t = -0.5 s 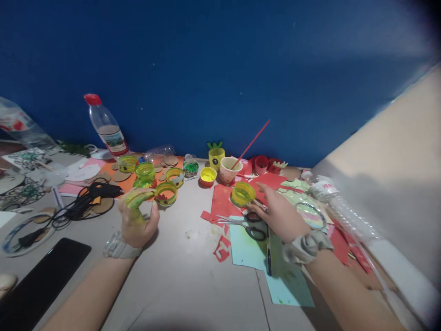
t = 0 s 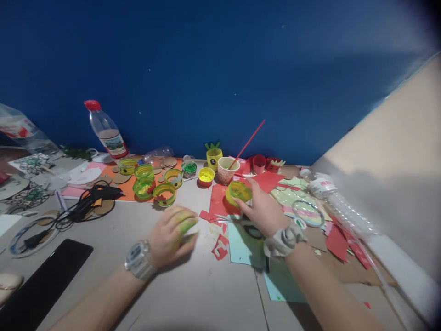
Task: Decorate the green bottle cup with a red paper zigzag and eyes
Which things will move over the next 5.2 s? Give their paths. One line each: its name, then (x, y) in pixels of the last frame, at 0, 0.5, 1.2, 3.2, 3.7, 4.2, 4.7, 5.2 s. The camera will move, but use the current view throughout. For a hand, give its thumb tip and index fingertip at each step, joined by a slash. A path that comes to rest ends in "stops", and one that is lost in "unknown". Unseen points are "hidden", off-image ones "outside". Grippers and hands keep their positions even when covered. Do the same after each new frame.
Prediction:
plain green bottle cup: (238, 194) (218, 203) (199, 197) stops
clear plastic bottle: (348, 211) (348, 211) (348, 211) (329, 169) (335, 173) stops
left hand: (195, 231)/(198, 220) (223, 211)/(218, 190) (209, 204)/(192, 177) unknown
right hand: (236, 197)/(245, 179) (218, 216)/(229, 186) (288, 234)/(283, 232) (355, 167)/(357, 164) (298, 193)/(298, 192) (280, 206)/(282, 212) (279, 203)/(283, 209) (281, 212)/(286, 216)

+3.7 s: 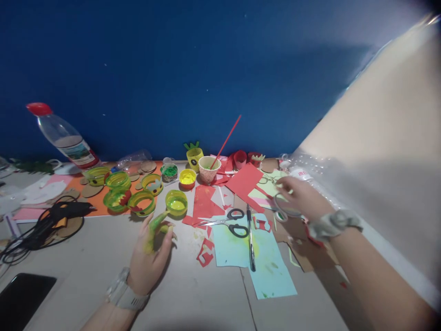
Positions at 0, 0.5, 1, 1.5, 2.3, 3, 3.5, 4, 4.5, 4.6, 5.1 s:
pink paper sheet: hidden hidden hidden hidden (264, 182) (264, 182) (264, 181) (256, 192) (264, 200) (266, 199) (264, 232)
red paper sheet: (245, 183) (245, 183) (245, 183) (245, 183) (250, 163) (241, 192) (265, 162) (266, 177) (272, 175) (272, 175) (277, 175)
pale green paper with drawn outlines: (270, 184) (270, 184) (270, 184) (270, 184) (250, 171) (263, 183) (271, 174) (282, 197) (295, 202) stops
left hand: (169, 233)/(168, 220) (168, 231)/(171, 226) (168, 232)/(172, 231) (168, 231)/(173, 231) (168, 230)/(173, 231) (168, 230)/(173, 231) (168, 231)/(173, 231) (229, 230)/(229, 226) (263, 194)/(261, 188) (263, 193)/(262, 187) (278, 202)/(272, 184)
right hand: (278, 187)/(278, 186) (262, 201)/(265, 207) (262, 198)/(266, 204) (264, 207)/(268, 211) (277, 188)/(278, 193) (271, 202)/(267, 204) (282, 189)/(272, 179) (264, 206)/(262, 207) (273, 212)/(262, 208) (278, 215)/(264, 207) (267, 262)/(248, 250)

